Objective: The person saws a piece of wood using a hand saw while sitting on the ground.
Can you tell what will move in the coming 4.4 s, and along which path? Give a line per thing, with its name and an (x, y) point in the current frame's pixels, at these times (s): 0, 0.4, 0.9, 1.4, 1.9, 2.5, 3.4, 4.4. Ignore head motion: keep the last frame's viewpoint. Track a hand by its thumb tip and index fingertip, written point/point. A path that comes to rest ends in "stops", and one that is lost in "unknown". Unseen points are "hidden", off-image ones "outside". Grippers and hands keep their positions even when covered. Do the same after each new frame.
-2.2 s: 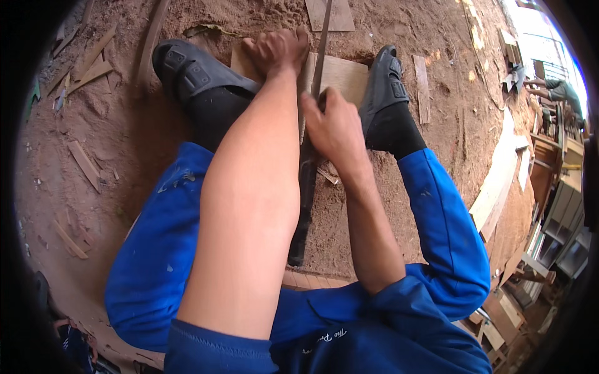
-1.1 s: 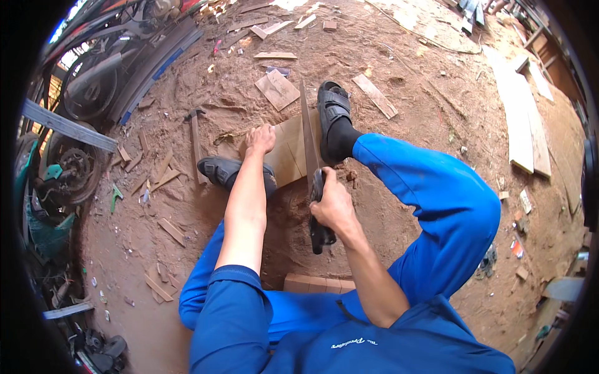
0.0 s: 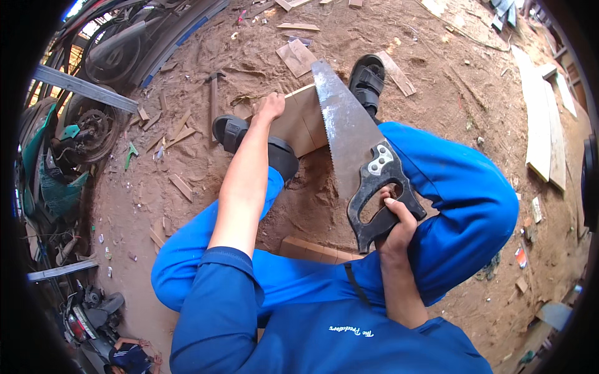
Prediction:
hand saw with black handle: (358, 150) (340, 143) (313, 143) (319, 143) (322, 150) (323, 156) (313, 161) (311, 157)
wide wooden board: (299, 122) (305, 122) (305, 120) (306, 121) (305, 122) (309, 122) (302, 120) (282, 104)
left hand: (282, 94)/(277, 96) (282, 95)/(276, 102) (283, 94)/(279, 100) (284, 93)/(282, 98) (284, 93)/(281, 98) (287, 91)/(283, 96) (280, 91)/(272, 99) (254, 88)/(247, 86)
right hand: (390, 201)/(396, 184) (354, 216)/(355, 220) (336, 210)/(343, 213) (346, 218)/(352, 218) (351, 226)/(355, 226) (346, 230)/(351, 233) (332, 229)/(337, 228) (329, 229)/(338, 221)

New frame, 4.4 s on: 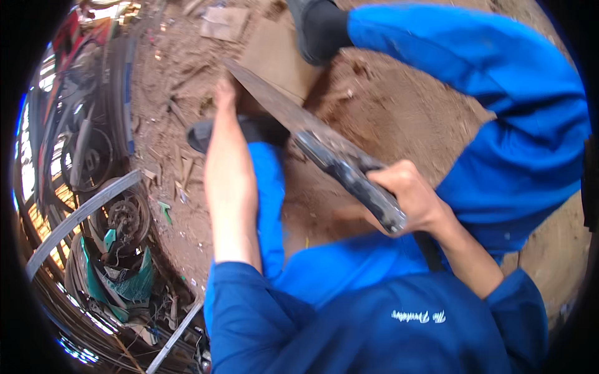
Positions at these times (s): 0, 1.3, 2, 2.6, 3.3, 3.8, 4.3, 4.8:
hand saw with black handle: (309, 134) (305, 101) (337, 124) (302, 106) (345, 129) (359, 124) (350, 140) (331, 125)
wide wooden board: (273, 67) (297, 67) (290, 68) (295, 76) (290, 69) (290, 77) (295, 85) (301, 83)
left hand: (234, 74)/(229, 75) (258, 65)/(256, 70) (246, 69)/(245, 71) (255, 71)/(254, 73) (252, 65)/(251, 67) (253, 71)/(251, 73) (254, 75)/(253, 77) (259, 74)/(257, 75)
right hand: (370, 215)/(379, 200) (351, 167)/(354, 155) (396, 204)/(398, 190) (343, 166)/(340, 149) (407, 209)/(411, 196) (420, 196)/(431, 189) (405, 212)/(421, 200) (380, 206)/(387, 188)

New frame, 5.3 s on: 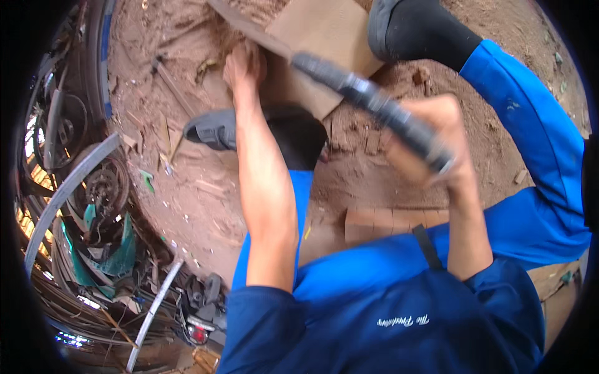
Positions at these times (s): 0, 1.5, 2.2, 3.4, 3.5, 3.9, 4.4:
hand saw with black handle: (318, 70) (377, 163) (351, 277) outside (376, 331) (391, 203) (364, 196)
wide wooden board: (311, 51) (305, 50) (311, 41) (313, 50) (320, 44) (304, 36) (282, 50)
left hand: (253, 40)/(251, 47) (247, 38)/(247, 48) (253, 27)/(254, 35) (247, 29)/(252, 32) (256, 21)/(259, 29) (253, 26)/(250, 35) (233, 35)/(229, 47)
right hand: (391, 153)/(403, 140) (406, 269)/(416, 268) (382, 349)/(404, 339) outside (406, 348)/(419, 343) (413, 272)/(425, 274) (394, 273)/(402, 267)

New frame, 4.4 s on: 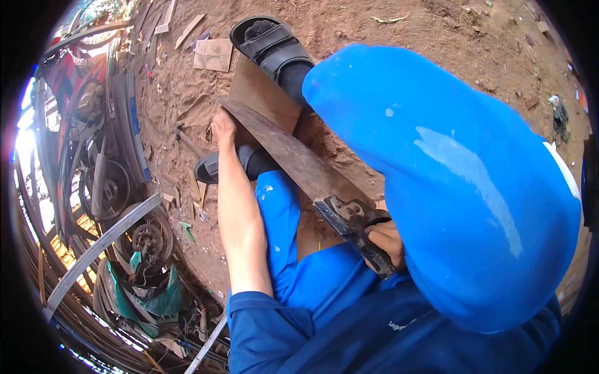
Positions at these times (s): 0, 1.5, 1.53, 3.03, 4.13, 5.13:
hand saw with black handle: (309, 178) (341, 253) (352, 259) (273, 157) (330, 171) (316, 160)
wide wooden board: (260, 105) (258, 99) (258, 98) (271, 98) (272, 94) (268, 93)
left hand: (222, 103)/(225, 113) (218, 108)/(224, 114) (219, 108)/(224, 114) (227, 94)/(232, 101) (229, 95)/(232, 98) (229, 96)/(233, 104)
right hand: (369, 247)/(371, 238) (402, 342)/(411, 327) (408, 343)/(419, 330) (349, 216)/(354, 207) (394, 250)/(400, 249) (370, 246)/(375, 241)

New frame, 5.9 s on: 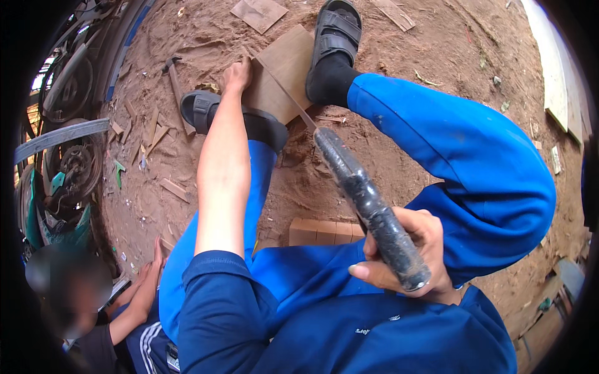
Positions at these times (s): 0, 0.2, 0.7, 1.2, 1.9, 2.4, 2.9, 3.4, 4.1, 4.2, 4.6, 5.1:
hand saw with black handle: (323, 140) (314, 147) (321, 169) (336, 185) (325, 172) (375, 198) (332, 137) (328, 118) (322, 139) (320, 136) (321, 140) (316, 138)
wide wooden board: (279, 75) (278, 77) (280, 77) (281, 79) (281, 77) (278, 81) (285, 83) (298, 80) (291, 80) (293, 79) (291, 83) (288, 85)
left hand: (247, 55)/(242, 67) (246, 54)/(242, 68) (246, 58)/(242, 67) (246, 58)/(241, 69) (246, 54)/(241, 67) (246, 55)/(240, 67) (263, 55)/(247, 71) (270, 49)/(256, 62) (269, 55)/(254, 63) (271, 56)/(253, 61) (264, 60)/(255, 65) (244, 63)/(232, 70)
right hand: (353, 272)/(367, 243) (347, 286)/(359, 253) (368, 288)/(379, 266) (380, 287)/(387, 276) (369, 267)/(375, 258) (416, 308)/(425, 298) (384, 240)/(392, 228) (382, 217)/(386, 195) (357, 223)/(363, 217) (355, 223)/(361, 216) (347, 224)/(355, 216) (341, 234)/(349, 223)

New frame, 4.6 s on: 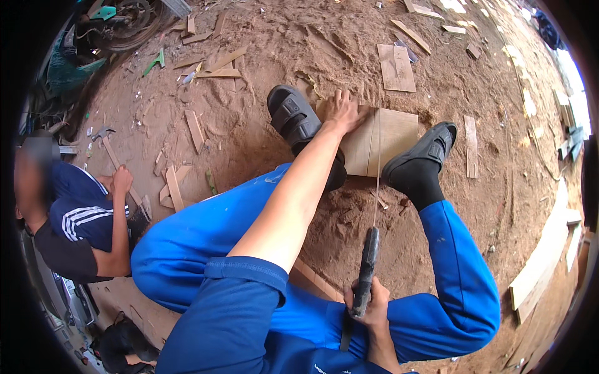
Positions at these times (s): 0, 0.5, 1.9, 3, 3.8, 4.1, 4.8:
hand saw with black handle: (375, 215) (367, 207) (351, 96) (367, 94) (362, 124) (363, 118) (362, 93)
left hand: (371, 108)/(358, 102) (355, 94)/(339, 88) (354, 104)/(344, 89) (355, 99)/(342, 87) (353, 98)/(340, 87) (352, 98)/(340, 90) (353, 100)/(343, 91)
right hand: (347, 288)/(359, 286) (333, 290)/(346, 287) (358, 159)/(364, 141) (368, 159)/(375, 138) (362, 202)/(372, 179) (373, 199)/(382, 177) (378, 164)/(384, 143)

